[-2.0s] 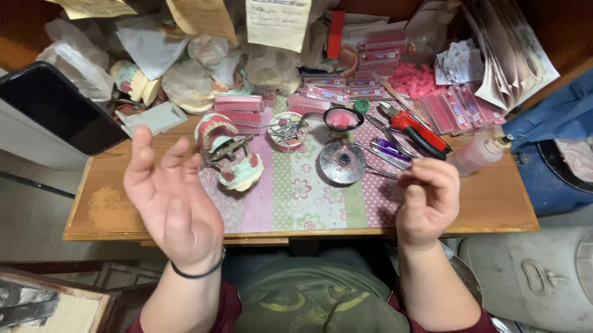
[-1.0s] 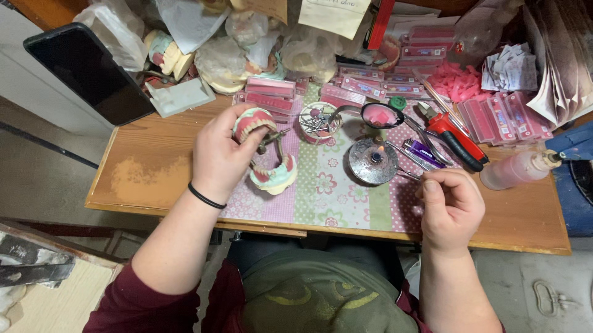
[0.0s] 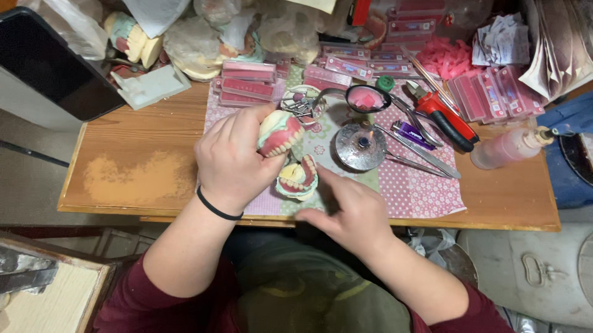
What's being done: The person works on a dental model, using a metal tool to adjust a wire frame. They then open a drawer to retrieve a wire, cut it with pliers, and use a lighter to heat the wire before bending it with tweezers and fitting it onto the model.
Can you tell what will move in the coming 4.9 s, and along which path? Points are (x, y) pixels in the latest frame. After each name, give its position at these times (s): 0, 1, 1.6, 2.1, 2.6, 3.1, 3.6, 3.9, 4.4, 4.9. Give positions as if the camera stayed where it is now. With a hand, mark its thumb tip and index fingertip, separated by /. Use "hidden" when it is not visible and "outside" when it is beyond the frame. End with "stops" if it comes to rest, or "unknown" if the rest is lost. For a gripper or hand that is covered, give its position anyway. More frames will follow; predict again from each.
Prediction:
dental articulator with denture models: (287, 155) (277, 134) (273, 133) (272, 132) (268, 133) stops
thin metal probe: (408, 147) (408, 147) (408, 147) (425, 148) (352, 212) (343, 204) (353, 158) (348, 150) (336, 137) (333, 157)
left hand: (289, 135)/(271, 114) (283, 142)/(237, 92) (266, 145)/(248, 112) (270, 143)/(257, 121) (271, 150)/(253, 112) (300, 188)/(297, 168) (296, 184)/(296, 176) stops
right hand: (296, 209)/(322, 168) (328, 190)/(336, 176) (436, 164)/(436, 153) (454, 176)/(444, 156) (334, 197)/(324, 193) (325, 189)/(321, 183) (329, 167)/(337, 160) (326, 164)/(332, 153) (311, 162)/(314, 155) (312, 174)/(314, 170)

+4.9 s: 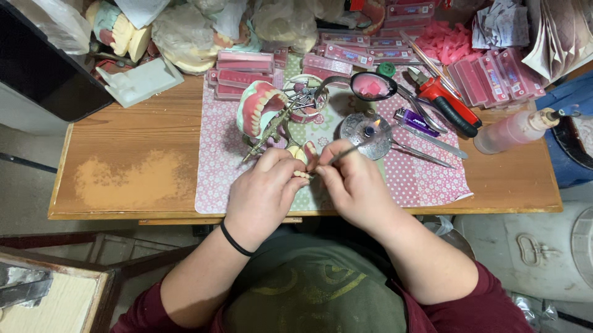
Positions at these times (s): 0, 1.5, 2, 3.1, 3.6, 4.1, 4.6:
thin metal probe: (350, 150) (450, 142) stops
metal wax carver: (423, 155) (423, 155) (412, 148) (338, 188) (340, 186) (415, 158) (420, 158)
left hand: (306, 180)/(301, 172) (316, 170)/(316, 162) (301, 173)/(299, 164) (222, 138)/(221, 132) (209, 128)/(207, 115) (289, 142)/(263, 72) (286, 133)/(257, 92)
right hand: (320, 168)/(322, 164) (428, 153)/(425, 145) (428, 156)/(427, 159) (323, 185)/(322, 181) (321, 186)/(325, 183) (403, 156)/(398, 143) (413, 154)/(399, 149)

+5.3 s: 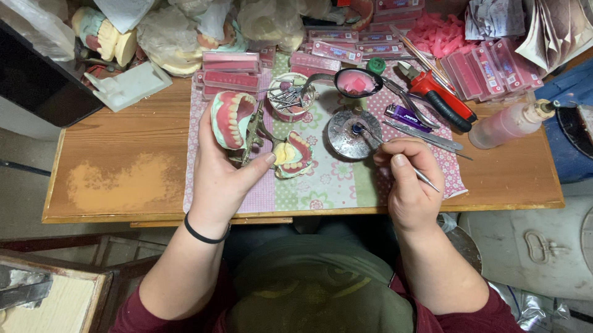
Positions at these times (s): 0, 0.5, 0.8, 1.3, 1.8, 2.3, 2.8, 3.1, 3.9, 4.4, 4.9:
metal wax carver: (400, 159) (397, 163) (348, 204) (336, 203) (326, 204) (314, 188) (314, 189) (315, 189) (422, 190) (407, 143) (416, 150)
left hand: (272, 160)/(215, 100) (300, 185)/(295, 163) (300, 175)/(301, 160) (300, 176)/(297, 157) (300, 177)/(295, 158) (300, 177)/(295, 158) (300, 177)/(296, 159) (300, 177)/(297, 160) (300, 178)/(294, 160) (298, 187)/(290, 164) (231, 167)/(183, 110)
right hand: (397, 156)/(387, 149) (393, 159)/(382, 150) (333, 200)/(335, 193) (322, 190)/(332, 198) (313, 197)/(322, 207) (314, 201)/(320, 206) (316, 200)/(317, 204) (317, 198)/(317, 205) (392, 174)/(393, 174) (416, 152)/(413, 144) (500, 143)/(519, 164)

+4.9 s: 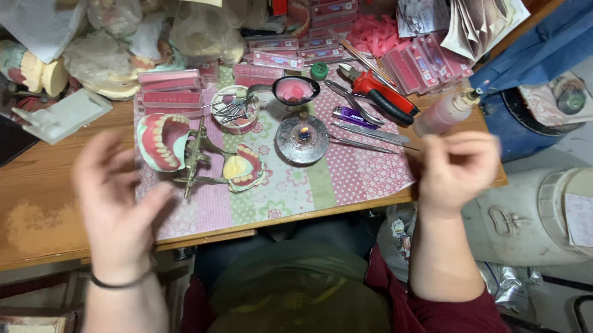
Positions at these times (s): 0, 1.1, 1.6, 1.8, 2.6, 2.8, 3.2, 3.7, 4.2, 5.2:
dental articulator with denture models: (197, 154) (175, 179) (177, 178) (180, 177) (186, 177) (184, 174) (190, 172) (195, 172) stops
flat-handled metal scalpel: (380, 134) (380, 134) (380, 134) (380, 134) (380, 134) (380, 134) (380, 134) (380, 134) (363, 135) (250, 182)
plastic torch bottle with pink liquid: (445, 112) (290, 188) (290, 187) (288, 187) (402, 141) (449, 121) (446, 117) stops
left hand: (169, 187)/(110, 135) (167, 181)/(158, 147) (164, 177)/(163, 145) (173, 169)/(164, 143) (183, 168)/(165, 145) (179, 171)/(173, 149) (187, 166)/(181, 145) (193, 162)/(186, 143) (201, 167)/(171, 145) (195, 162)/(189, 148)
right hand: (432, 132)/(449, 149) (275, 212)/(299, 167) (275, 205)/(300, 166) (275, 200)/(297, 164) (390, 154)/(419, 129) (434, 131)/(461, 106) (457, 133)/(487, 134) (389, 130)/(386, 134) (394, 143)/(389, 125) (296, 202)/(277, 180)

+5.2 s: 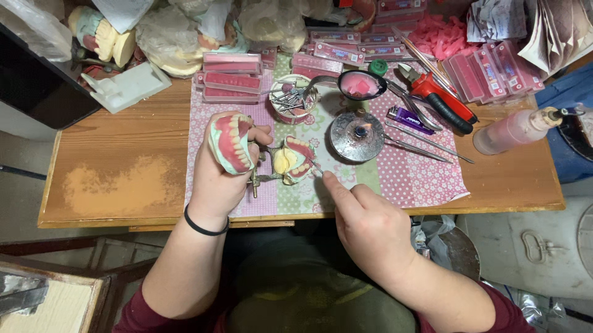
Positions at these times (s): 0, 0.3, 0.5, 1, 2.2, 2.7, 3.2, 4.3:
dental articulator with denture models: (258, 155) (257, 156) (257, 155) (258, 154) (255, 151) (254, 149) (254, 143) (249, 138)
flat-handled metal scalpel: (321, 172) (320, 172) (322, 171) (322, 170) (339, 182) (328, 181) (366, 180) (345, 182)
left hand: (257, 145)/(250, 131) (257, 144)/(252, 132) (258, 146)/(250, 124) (257, 145)/(248, 126) (260, 141)/(254, 119) (261, 139)/(258, 115) (255, 129)/(241, 84) (246, 124)/(223, 86)
right hand: (345, 198)/(330, 173) (339, 201)/(329, 173) (343, 198)/(328, 178) (343, 194)/(328, 176) (349, 193)/(338, 181) (338, 186)/(331, 179) (372, 188)/(365, 179) (342, 185)/(343, 184)

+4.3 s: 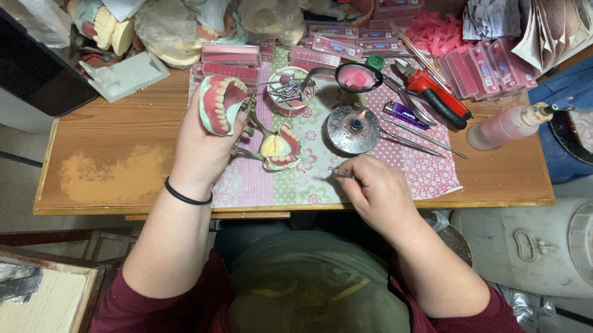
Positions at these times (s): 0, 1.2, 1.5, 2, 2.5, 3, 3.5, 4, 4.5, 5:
flat-handled metal scalpel: (343, 173) (417, 130) (446, 141) stops
left hand: (246, 114)/(224, 75) (244, 113)/(236, 92) (244, 114)/(232, 87) (244, 117)/(232, 87) (247, 113)/(232, 88) (243, 113)/(231, 86) (252, 127)/(231, 86) (246, 133)/(216, 80) (232, 157)/(199, 101) (204, 209)/(199, 215)
right hand: (340, 177)/(341, 176) (438, 147)/(429, 137) (322, 203)/(340, 170) (286, 200)/(300, 166) (331, 207)/(333, 202) (480, 159)/(484, 149) (475, 159)/(476, 156) (503, 173)/(501, 167) (431, 161)/(453, 176) (404, 169)/(409, 179)

